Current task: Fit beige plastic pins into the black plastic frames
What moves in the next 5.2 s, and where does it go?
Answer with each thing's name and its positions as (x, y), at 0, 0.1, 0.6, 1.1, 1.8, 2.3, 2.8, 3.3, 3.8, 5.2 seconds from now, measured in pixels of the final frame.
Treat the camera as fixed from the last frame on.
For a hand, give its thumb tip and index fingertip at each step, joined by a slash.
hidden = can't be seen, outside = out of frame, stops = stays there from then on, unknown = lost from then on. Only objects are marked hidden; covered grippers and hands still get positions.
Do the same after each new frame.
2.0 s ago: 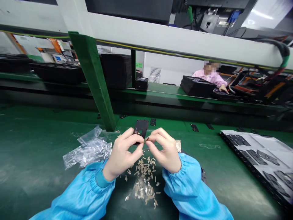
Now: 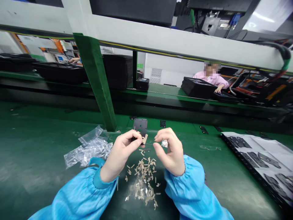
black plastic frame: (140, 128) (140, 128) (145, 131) (144, 134) (145, 135) (146, 136) (146, 136) (144, 140) (145, 140) (144, 136)
small beige plastic piece: (144, 139) (145, 139) (148, 147) (149, 149) (149, 150) (149, 151) (148, 153) (145, 157) (145, 159) (148, 147)
left hand: (142, 139)/(142, 144) (142, 138)/(142, 143) (144, 145)/(146, 151) (143, 149)/(148, 153) (142, 150)/(145, 157) (143, 152)/(145, 158) (142, 151)/(145, 158) (141, 154)/(139, 161) (142, 156)/(137, 163) (147, 147)/(144, 152)
right hand: (155, 142)/(155, 144) (156, 138)/(156, 141) (158, 137)/(159, 141) (156, 141)/(157, 146) (156, 140)/(158, 145) (157, 140)/(160, 145) (157, 142)/(159, 147) (153, 150)/(157, 154) (152, 150)/(154, 156) (154, 143)/(151, 153)

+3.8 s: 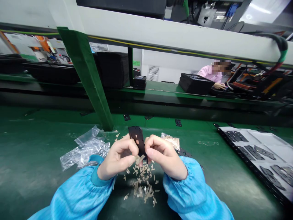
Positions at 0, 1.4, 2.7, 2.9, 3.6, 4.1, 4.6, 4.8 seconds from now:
black plastic frame: (137, 140) (134, 136) (135, 140) (139, 140) (155, 118) (153, 121) stops
small beige plastic piece: (140, 159) (142, 146) (145, 158) (144, 156) (134, 126) (133, 125) (136, 127) (135, 127)
left hand: (137, 156)/(132, 163) (141, 146)/(139, 152) (141, 156)/(141, 163) (141, 154)/(139, 160) (133, 128)/(132, 128) (131, 126)/(130, 127) (135, 128)/(133, 129) (135, 128)/(133, 129)
right hand: (146, 150)/(149, 155) (149, 142)/(146, 152) (147, 150)/(155, 162) (144, 153)/(155, 163) (153, 125)/(155, 124) (163, 120)/(165, 118) (167, 119)/(169, 117) (168, 122)/(170, 120)

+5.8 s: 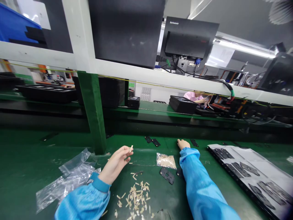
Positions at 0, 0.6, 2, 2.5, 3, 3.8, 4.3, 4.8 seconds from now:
black plastic frame: (179, 141) hidden (138, 146) (140, 148) (139, 149) (138, 150) (141, 151) (140, 158)
small beige plastic piece: (131, 149) (144, 165) (137, 156) (137, 160) (136, 160) (133, 157) (138, 162) (135, 164)
left hand: (130, 150)/(129, 152) (143, 164)/(142, 169) (133, 158)/(135, 162) (132, 163)/(135, 166) (131, 160)/(133, 165) (130, 158)/(131, 164) (132, 162)/(134, 167) (133, 164)/(131, 170)
right hand: (176, 143)/(177, 141) (145, 144)/(140, 146) (145, 155)/(140, 159) (141, 159)/(138, 161) (142, 158)/(137, 161) (143, 160)/(140, 163) (144, 159)/(142, 163) (142, 162)/(139, 166)

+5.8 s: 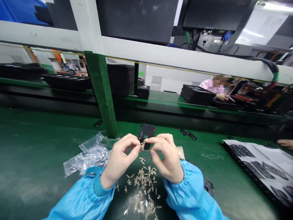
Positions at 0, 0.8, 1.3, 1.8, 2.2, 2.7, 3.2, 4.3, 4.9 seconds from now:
black plastic frame: (146, 136) (144, 135) (145, 138) (146, 139) (145, 139) (146, 140) (147, 141) (150, 145) (144, 139)
small beige plastic piece: (142, 145) (144, 148) hidden hidden hidden hidden hidden hidden (142, 155)
left hand: (140, 146)/(140, 151) (139, 148)/(143, 151) (139, 150)/(143, 153) (139, 151)/(143, 154) (139, 150)/(142, 154) (140, 152)/(143, 155) (138, 153)/(142, 157) (139, 156)/(145, 158) (137, 153)/(141, 157)
right hand: (154, 149)/(152, 154) (153, 146)/(153, 151) (151, 147)/(151, 152) (150, 147)/(151, 152) stops

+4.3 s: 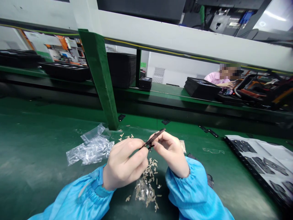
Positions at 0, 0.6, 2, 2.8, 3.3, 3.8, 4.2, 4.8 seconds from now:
black plastic frame: (153, 139) (147, 133) (148, 133) (147, 133) (147, 133) (148, 135) (148, 137) (152, 138)
left hand: (142, 150)/(148, 152) (139, 146)/(144, 151) (140, 146)/(144, 150) (139, 145)/(142, 150) (139, 145)/(142, 150) (139, 144)/(139, 151) (142, 145)/(140, 152) (147, 148)/(143, 153)
right hand: (152, 142)/(154, 146) (152, 142)/(155, 147) (150, 140)/(153, 145) (155, 146)/(156, 150) (156, 146)/(158, 150) (154, 149)/(158, 152) (152, 149)/(157, 152) (158, 148)/(158, 154)

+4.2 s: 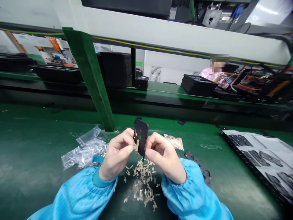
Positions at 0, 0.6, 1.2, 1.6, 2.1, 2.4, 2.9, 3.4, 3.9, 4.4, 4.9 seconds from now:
black plastic frame: (141, 137) (144, 138) (142, 138) (142, 140) (137, 137) (138, 138) (138, 137) (137, 140) (150, 121) (160, 123) (164, 123)
small beige plastic piece: (136, 146) (140, 148) (143, 152) (141, 150) (142, 157) (145, 156) (143, 155) (142, 157) (120, 129) (116, 131) (126, 135)
left hand: (135, 146)/(132, 154) (139, 149)/(136, 154) (143, 151)/(140, 158) (142, 149)/(137, 158) (138, 155)/(136, 163) (139, 156)/(139, 164) (139, 154)/(137, 162) (134, 157)/(136, 167) (118, 134)/(120, 136) (112, 133)/(113, 138) (120, 137)/(121, 142)
right hand: (145, 149)/(150, 152) (150, 148)/(150, 154) (146, 146)/(150, 153) (144, 156)/(146, 150) (152, 155)/(152, 159) (147, 151)/(156, 160) (142, 157)/(150, 159) (148, 157)/(152, 157) (155, 127)/(156, 132) (162, 122)/(165, 120) unknown

